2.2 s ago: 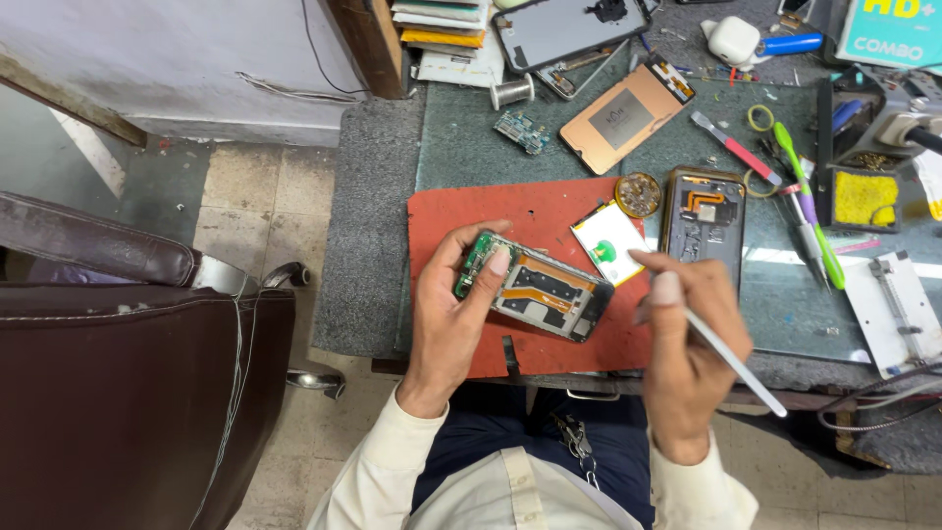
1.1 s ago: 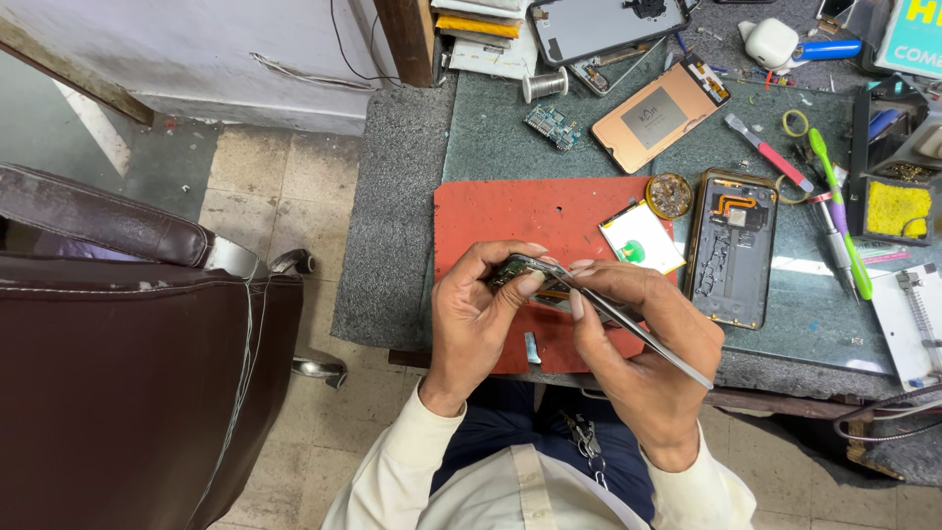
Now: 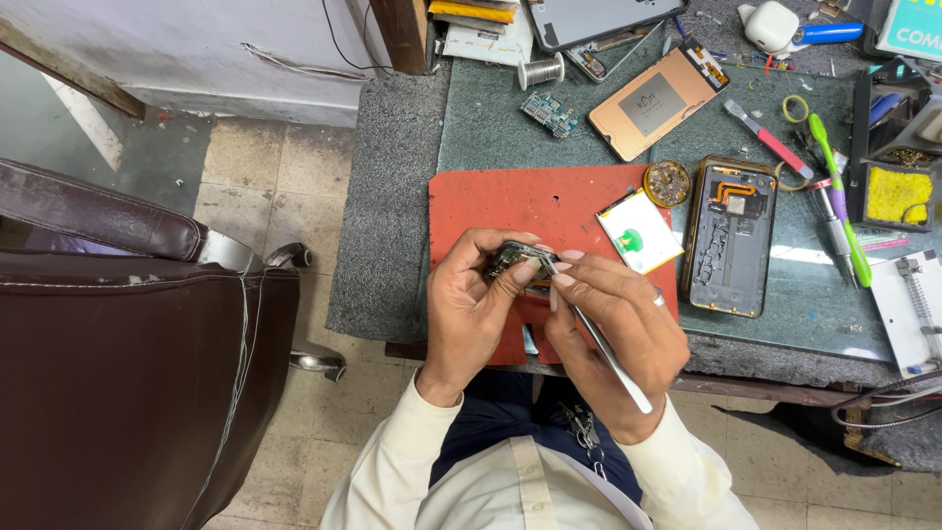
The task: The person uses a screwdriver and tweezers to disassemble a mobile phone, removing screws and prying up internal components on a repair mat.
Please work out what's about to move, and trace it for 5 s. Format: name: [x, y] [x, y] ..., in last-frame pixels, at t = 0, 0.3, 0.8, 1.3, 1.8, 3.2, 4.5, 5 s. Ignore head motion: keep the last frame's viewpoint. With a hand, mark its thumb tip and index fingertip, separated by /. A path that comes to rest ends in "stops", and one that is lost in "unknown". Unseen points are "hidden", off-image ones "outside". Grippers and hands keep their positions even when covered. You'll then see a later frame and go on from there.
opened phone chassis with orange flex cables: [545, 274] [544, 275] [551, 278] [546, 303] [544, 309] [541, 311] [541, 289] [539, 290]
metal tweezers: [598, 337] [593, 328] [618, 319] [643, 293] [659, 294] [793, 341] [689, 287] [667, 301]
green phone motherboard: [509, 259] [508, 257] [508, 258] [531, 255] [543, 260] [539, 262] [555, 241] [555, 241]
small black SIM tray: hidden hidden [543, 233] hidden hidden [751, 250] stops
left hand: [530, 265]/[528, 241] [530, 259]/[529, 235] [532, 257]/[523, 224] [552, 265]/[537, 223] [561, 271]/[543, 217] [559, 271]/[551, 232] [548, 278]/[523, 189] [548, 277]/[528, 191]
right hand: [558, 288]/[565, 280] [555, 279]/[565, 273] [580, 270]/[591, 254] [578, 263]/[579, 245] [593, 264]/[589, 267] [740, 289]/[748, 280] [629, 278]/[639, 260] [620, 287]/[631, 269]

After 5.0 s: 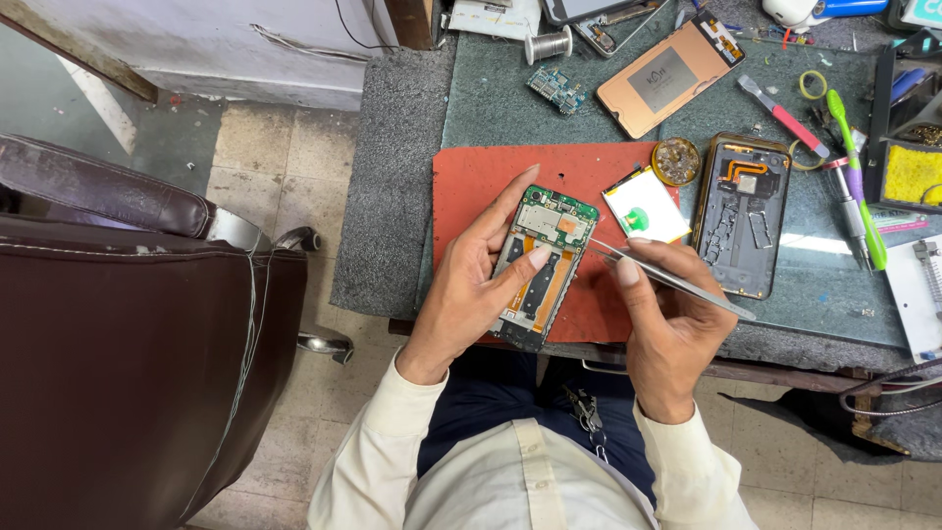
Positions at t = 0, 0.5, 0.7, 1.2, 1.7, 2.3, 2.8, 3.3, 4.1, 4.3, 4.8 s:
metal tweezers: [673, 280] [692, 270] [708, 261] [642, 314] [634, 313] [612, 322] [608, 314] [654, 324] [633, 258] [630, 266] [661, 252]
green phone motherboard: [556, 218] [561, 217] [561, 216] [555, 217] [553, 217] [550, 217] [553, 219] [555, 220] [558, 227] [557, 244] [593, 224]
right hand: [624, 266]/[635, 247] [649, 257]/[655, 241] [665, 249]/[672, 234] [613, 285]/[617, 271] [609, 281]/[612, 269] [592, 287]/[593, 269] [583, 292]/[581, 273] [630, 301]/[632, 267] [580, 257]/[601, 233] [587, 258]/[604, 240] [611, 246]/[626, 225]

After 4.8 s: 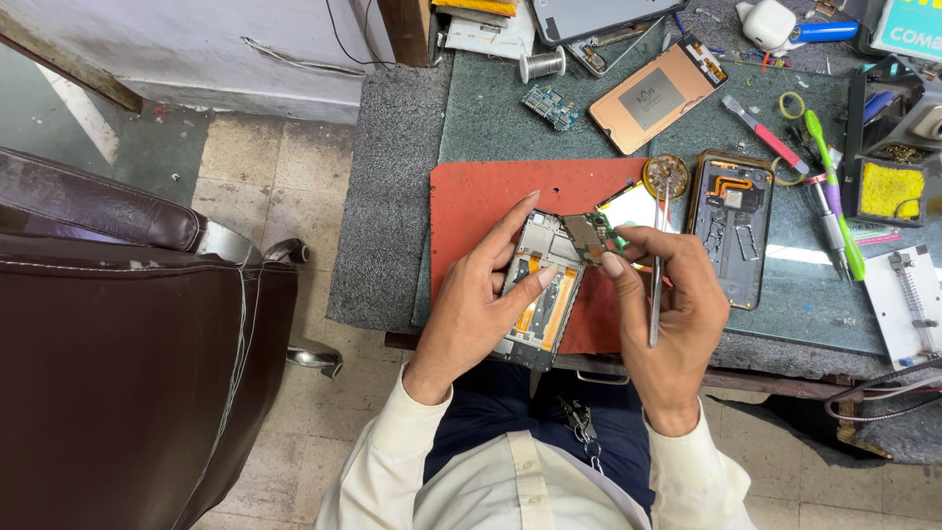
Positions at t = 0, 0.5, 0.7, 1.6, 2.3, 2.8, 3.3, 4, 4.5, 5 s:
opened phone chassis with orange flex cables: [540, 290] [542, 294] [543, 294] [517, 197] [519, 182] [512, 178] stops
metal tweezers: [658, 265] [648, 280] [644, 283] [669, 287] [659, 284] [655, 285] [655, 280] [640, 270] [623, 265] [624, 269]
green phone motherboard: [592, 237] [592, 260] [593, 262] [604, 269] [598, 273] [597, 278] [590, 274] [561, 258] stops
left hand: [552, 277]/[533, 190] [550, 278]/[531, 196] [551, 278]/[532, 196] [527, 188]/[536, 137] [542, 234]/[542, 118] [551, 230]/[534, 126] [563, 290]/[559, 212] [545, 288]/[543, 228] stops
right hand: [609, 258]/[624, 238] [615, 266]/[628, 259] [620, 266]/[628, 261] [648, 264]/[651, 239] [636, 265]/[641, 240] [633, 266]/[637, 241] [628, 263]/[632, 235] [617, 259]/[615, 222] [575, 282]/[601, 220] [583, 281]/[604, 225]

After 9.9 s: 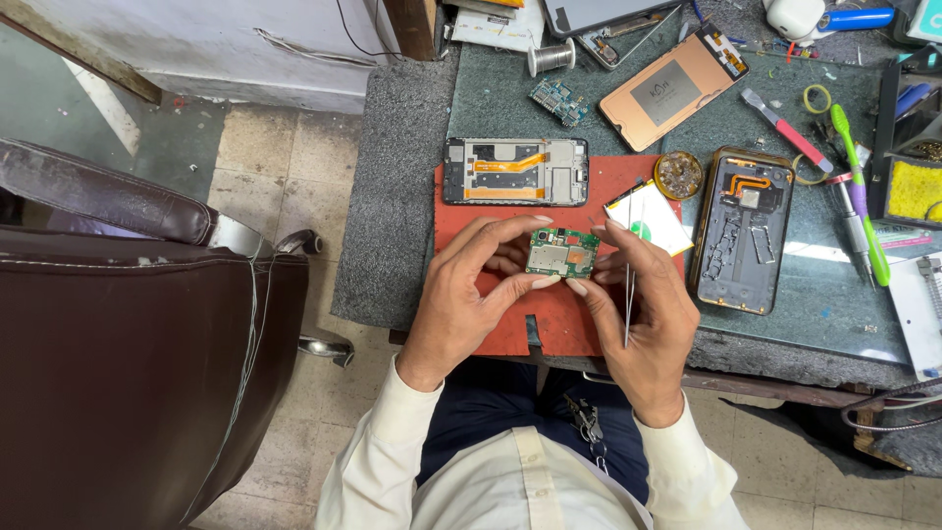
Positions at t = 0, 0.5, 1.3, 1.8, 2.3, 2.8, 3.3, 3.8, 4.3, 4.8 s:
metal tweezers: [630, 272] [635, 273] [655, 256] [653, 259] [647, 257] [648, 258] [648, 257] [648, 257] [656, 257] [669, 255]
green phone motherboard: [562, 253] [550, 242] [570, 246] [566, 248] [570, 251] [573, 253] [571, 257] [573, 258] [575, 258] [584, 248]
left hand: [544, 283]/[544, 221] [560, 272]/[548, 209] [555, 277]/[547, 213] [552, 278]/[543, 221] [546, 265]/[546, 229] [556, 234]/[540, 243] [543, 229]/[535, 249] [554, 238]/[541, 249] [532, 236]/[544, 226] [541, 250]/[550, 214]
right hand: [577, 281]/[615, 222] [604, 263]/[598, 231] [610, 255]/[624, 217] [618, 254]/[633, 214] [591, 264]/[624, 212] [589, 268]/[622, 214] [590, 268]/[625, 212] [595, 269]/[628, 212] [600, 264]/[632, 212] [618, 254]/[638, 212]

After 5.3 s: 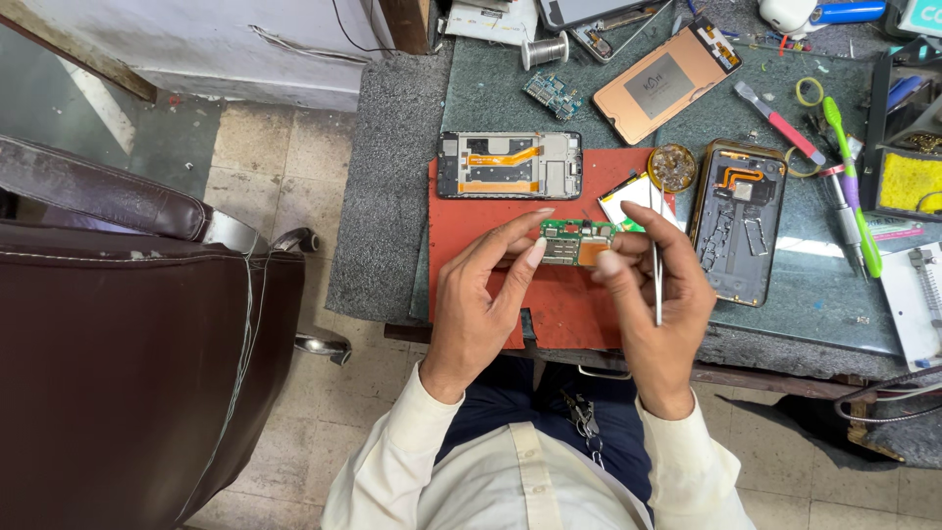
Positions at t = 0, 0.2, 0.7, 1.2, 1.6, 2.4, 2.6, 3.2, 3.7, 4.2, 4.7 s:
metal tweezers: [656, 250] [658, 249] [660, 252] [662, 253] [663, 256] [655, 257] [663, 253] [651, 254] [641, 262] [650, 256] [683, 266]
green phone motherboard: [578, 243] [583, 249] [576, 245] [577, 251] [578, 252] [575, 246] [585, 252] [552, 262] [553, 268] [561, 253] [550, 261]
left hand: [539, 251]/[544, 211] [542, 256]/[549, 218] [538, 252]/[538, 215] [538, 255]/[543, 218] [537, 255]/[543, 221] [536, 252]/[538, 215] [561, 283]/[550, 212] [560, 294]/[541, 230] [566, 289]/[555, 216] [544, 286]/[534, 224] [545, 296]/[520, 226]
right hand: [607, 255]/[628, 211] [596, 258]/[625, 215] [637, 243]/[634, 208] [620, 249]/[635, 212] [616, 251]/[634, 215] [599, 261]/[630, 209] [616, 252]/[640, 202] [597, 260]/[618, 223] [587, 270]/[603, 242] [600, 260]/[615, 234] [668, 250]/[660, 197]

